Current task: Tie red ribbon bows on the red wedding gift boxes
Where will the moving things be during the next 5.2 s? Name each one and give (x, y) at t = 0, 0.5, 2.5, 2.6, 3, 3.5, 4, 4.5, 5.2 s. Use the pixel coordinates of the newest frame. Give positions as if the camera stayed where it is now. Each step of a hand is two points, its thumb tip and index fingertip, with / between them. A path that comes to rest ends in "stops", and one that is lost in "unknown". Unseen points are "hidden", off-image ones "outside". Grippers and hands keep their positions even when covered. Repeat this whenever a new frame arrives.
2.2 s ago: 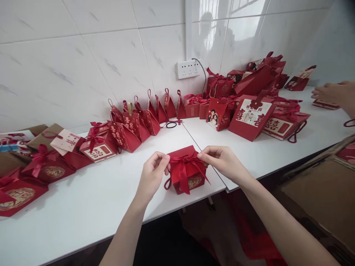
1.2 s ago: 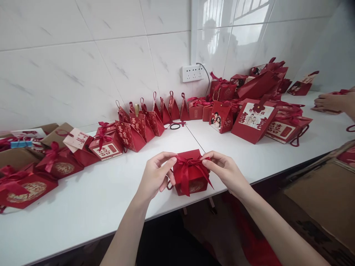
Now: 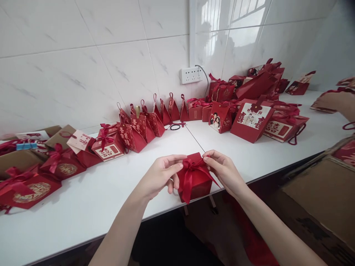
left hand: (185, 163)/(188, 159) (181, 160)/(175, 168) (179, 160)/(173, 172) (178, 160)/(171, 173) (179, 161)/(171, 173) (179, 163)/(168, 175) (179, 163)/(168, 177) (172, 159)/(170, 175) (174, 166)/(168, 179)

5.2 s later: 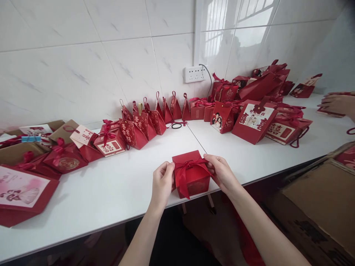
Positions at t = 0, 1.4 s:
red hexagonal gift box with ribbon bow: (191, 174) (225, 155)
left hand: (174, 163)/(168, 177) (184, 177)/(186, 173)
right hand: (202, 154)/(213, 166) (230, 172)/(265, 134)

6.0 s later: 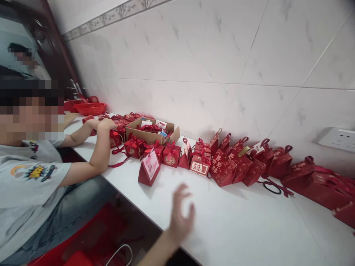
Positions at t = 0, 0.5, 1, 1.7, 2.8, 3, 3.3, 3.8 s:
red triangular gift box with pink bride-and-groom card: (150, 167) (154, 167) (217, 204) (290, 226) (305, 202) (301, 202) stops
left hand: (190, 205)/(191, 195) (151, 159)/(149, 157) (205, 176)/(201, 179) (281, 198)/(278, 195) (289, 163)/(276, 179) stops

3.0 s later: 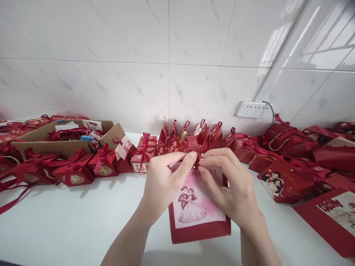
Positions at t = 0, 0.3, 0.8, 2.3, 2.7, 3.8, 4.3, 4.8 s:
red triangular gift box with pink bride-and-groom card: (198, 202) (200, 202) (200, 201) (211, 221) (213, 221) (225, 205) (224, 205) (215, 206)
left hand: (193, 154)/(179, 177) (194, 154)/(182, 175) (195, 153)/(182, 174) (197, 175)/(203, 172) (202, 174)/(203, 175) unknown
right hand: (204, 167)/(201, 167) (205, 166)/(202, 168) (206, 165)/(202, 168) (215, 174)/(218, 183) (217, 174)/(217, 182) (231, 167)/(231, 167) (229, 167)/(229, 167) (221, 167)/(221, 170)

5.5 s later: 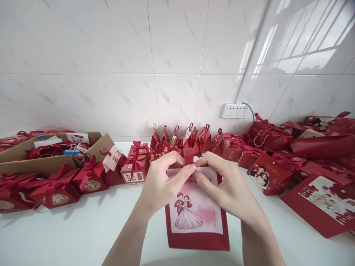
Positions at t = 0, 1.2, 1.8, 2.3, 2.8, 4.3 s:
red triangular gift box with pink bride-and-groom card: (196, 207) (198, 193) (199, 204) (192, 190) (187, 181) (197, 159)
left hand: (193, 165)/(188, 172) (191, 169)/(193, 170) (190, 177)/(193, 178) unknown
right hand: (199, 173)/(197, 176) (204, 177)/(200, 172) (203, 184)/(202, 175) (199, 258)/(197, 171) unknown

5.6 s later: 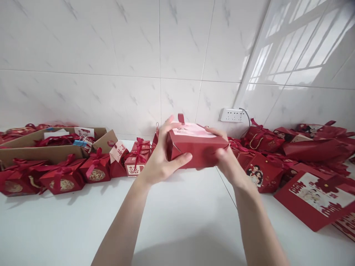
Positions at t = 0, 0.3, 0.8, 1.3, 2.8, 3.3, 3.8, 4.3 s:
red triangular gift box with pink bride-and-groom card: (197, 146) (182, 177) (183, 193) (199, 203) (204, 183) (227, 200) (195, 187) (190, 177)
left hand: (190, 157)/(180, 128) (172, 172)/(165, 155) (180, 188)/(178, 179) (199, 228)/(203, 196) (197, 214)/(189, 181) (212, 239)/(213, 217) (194, 217)/(188, 196) (184, 194)/(181, 175)
right hand: (220, 143)/(204, 132) (194, 188)/(199, 163) (189, 199)/(189, 179) (206, 199)/(199, 182) (210, 178)/(201, 180) (218, 181)/(199, 176) (206, 179)/(194, 182) (206, 180)/(199, 184)

